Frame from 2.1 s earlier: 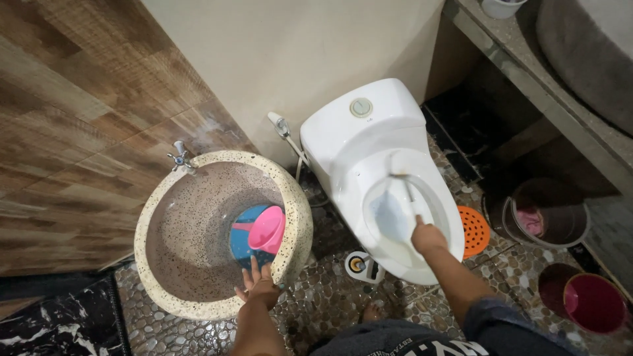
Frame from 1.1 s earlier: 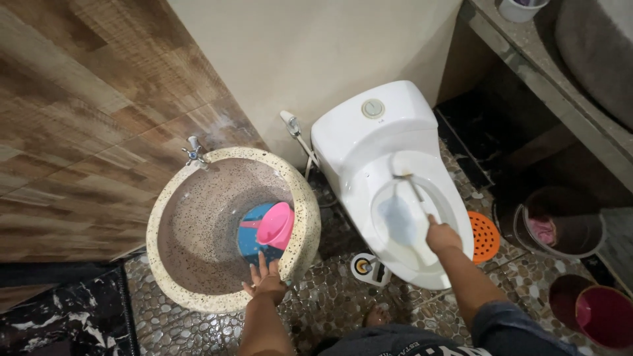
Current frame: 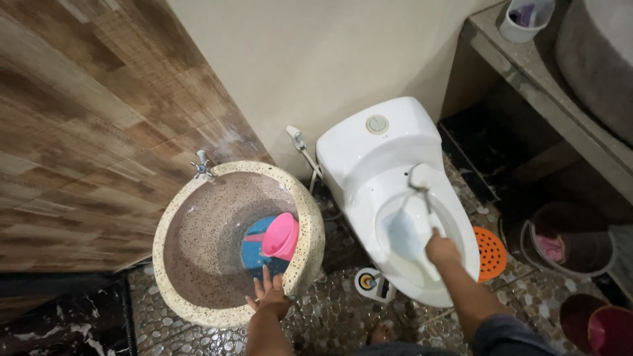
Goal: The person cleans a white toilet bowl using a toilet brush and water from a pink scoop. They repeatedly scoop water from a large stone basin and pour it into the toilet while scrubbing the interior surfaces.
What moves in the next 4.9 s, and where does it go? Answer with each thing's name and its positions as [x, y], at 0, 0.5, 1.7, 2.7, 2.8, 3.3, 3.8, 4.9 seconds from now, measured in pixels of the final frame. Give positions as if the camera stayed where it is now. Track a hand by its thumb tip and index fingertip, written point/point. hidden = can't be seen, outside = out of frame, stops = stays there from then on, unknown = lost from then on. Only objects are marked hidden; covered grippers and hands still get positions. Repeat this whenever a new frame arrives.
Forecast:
white toilet brush: [427, 202] [428, 202] [417, 207] [381, 224] [383, 233] [384, 250] [381, 258] [382, 283]
left hand: [286, 303]/[279, 274] [285, 306]/[281, 274] [268, 313]/[285, 274] [278, 310]/[284, 275] [277, 311]/[285, 275] [283, 302]/[286, 271] [269, 314]/[290, 268] [316, 256]/[311, 223]
right hand: [437, 237]/[437, 227] [437, 244]/[435, 227] [435, 251]/[429, 232] [412, 270]/[401, 250] [411, 277]/[403, 259] [414, 299]/[405, 276] [411, 311]/[404, 288] [400, 353]/[396, 329]

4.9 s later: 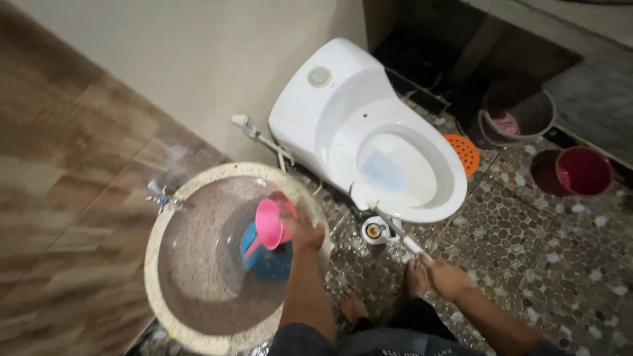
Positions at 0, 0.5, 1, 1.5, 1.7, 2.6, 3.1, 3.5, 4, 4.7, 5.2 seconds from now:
white toilet brush: [389, 222] [387, 160] [414, 136] [398, 139] [422, 138] [461, 170] [470, 195] [476, 200] [472, 226] [430, 239] [422, 236]
left hand: [320, 227]/[300, 199] [315, 219]/[289, 197] [315, 219]/[290, 197] [315, 220]/[291, 199] [316, 219]/[291, 198] [314, 218]/[289, 197] [314, 220]/[290, 196] [316, 218]/[290, 195] [311, 218]/[287, 195] [332, 278]/[318, 239] [327, 272]/[324, 247]
right hand: [433, 272]/[419, 254] [410, 192]/[407, 179] [422, 180]/[420, 160] [427, 184]/[417, 161] [426, 184]/[427, 164] [465, 220]/[465, 197] [478, 226]/[463, 259] [482, 233]/[466, 267] [469, 264]/[462, 287] [454, 300]/[450, 289] [447, 291]/[444, 278]

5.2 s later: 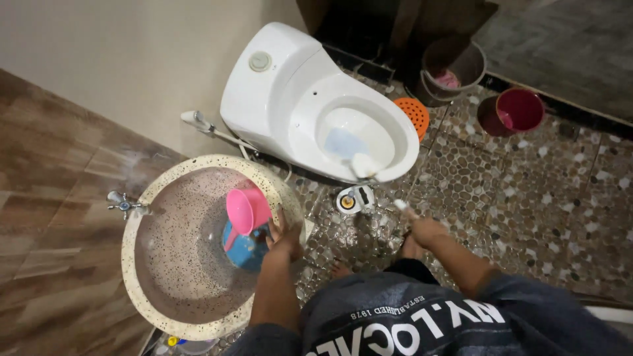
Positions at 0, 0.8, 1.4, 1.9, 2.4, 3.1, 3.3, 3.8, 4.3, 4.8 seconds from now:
white toilet brush: [383, 188] [370, 189] [379, 200] [386, 199] [391, 193] [410, 185] [377, 195] [381, 196] [389, 193] [431, 168]
left hand: [302, 238]/[296, 217] [301, 230]/[290, 222] [306, 227]/[290, 216] [295, 250]/[299, 227] [294, 250]/[300, 225] [297, 246]/[298, 220] [297, 246]/[299, 223] [303, 237]/[298, 219] [297, 249]/[304, 227] [300, 226]/[276, 216]
right hand: [412, 230]/[409, 221] [395, 239]/[394, 226] [416, 247]/[411, 233] [420, 244]/[421, 245] [428, 235]/[427, 230] [427, 233]/[428, 224] [412, 240]/[406, 223] [417, 239]/[412, 229] [434, 238]/[432, 227] [465, 204]/[456, 188]

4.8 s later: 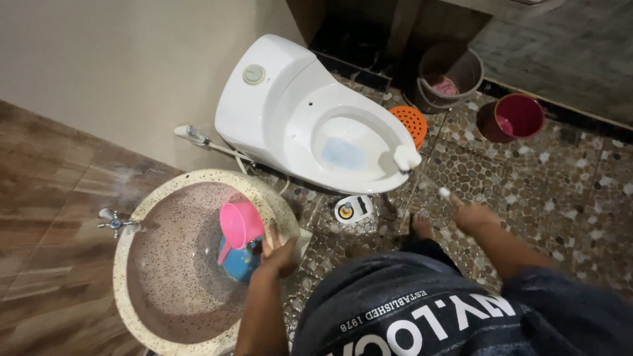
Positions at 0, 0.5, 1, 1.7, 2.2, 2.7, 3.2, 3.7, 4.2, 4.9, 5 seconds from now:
white toilet brush: [427, 178] [425, 138] [437, 124] [440, 133] [377, 100] [343, 120] [324, 139] [327, 133] [334, 124] [330, 163] [337, 144]
left hand: [295, 238]/[271, 228] [306, 256]/[274, 230] [300, 255]/[268, 246] [296, 242]/[260, 238] [279, 249]/[258, 244] [283, 246]/[259, 239] stops
right hand: [462, 216]/[453, 199] [482, 157]/[465, 148] [487, 154]/[469, 137] [483, 148]/[489, 159] [401, 124]/[396, 116] [377, 142]/[363, 130] [371, 150]/[355, 140] [375, 145]/[358, 136] [373, 145]/[357, 133] [380, 163]/[362, 157] [386, 154]/[369, 147]

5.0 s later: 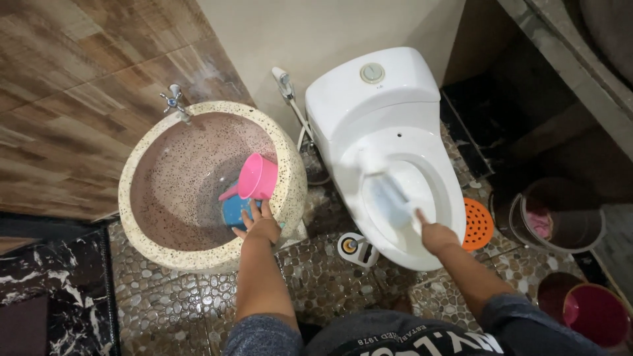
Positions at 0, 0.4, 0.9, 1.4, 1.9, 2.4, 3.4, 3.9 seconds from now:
white toilet brush: [392, 186] [375, 195] [383, 222] [380, 233] [385, 226] [392, 261] [417, 298] [463, 311]
left hand: [274, 226]/[263, 202] [275, 226]/[264, 202] [273, 226]/[264, 197] [276, 225]/[265, 200] [279, 226]/[266, 199] [280, 234]/[287, 199] [270, 235]/[284, 196] [287, 223]/[289, 188]
right hand: [426, 233]/[417, 212] [419, 239]/[406, 218] [442, 271]/[431, 261] [416, 260]/[402, 235] [408, 264]/[419, 265] [388, 326]/[402, 299] [381, 349]/[393, 335] [433, 353]/[454, 347]

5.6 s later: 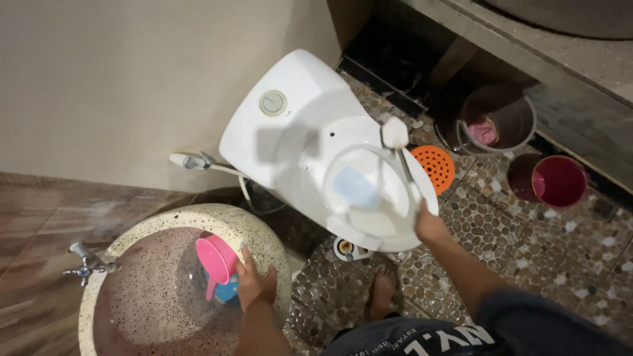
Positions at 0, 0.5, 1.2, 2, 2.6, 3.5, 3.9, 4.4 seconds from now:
white toilet brush: [405, 164] [371, 156] [323, 120] [330, 111] [304, 127] [300, 130] [289, 127] [316, 100]
left hand: [270, 265]/[240, 244] [268, 265]/[242, 245] [270, 266]/[243, 241] [271, 259]/[246, 236] [289, 265]/[266, 250] [298, 285]/[261, 256] [297, 277]/[260, 255] [296, 271]/[264, 252]
right hand: [420, 209]/[425, 199] [390, 197]/[394, 184] [362, 170]/[359, 148] [366, 157]/[363, 141] [358, 160]/[351, 144] [364, 163]/[350, 144] [350, 159]/[338, 139] [361, 136]/[349, 115]

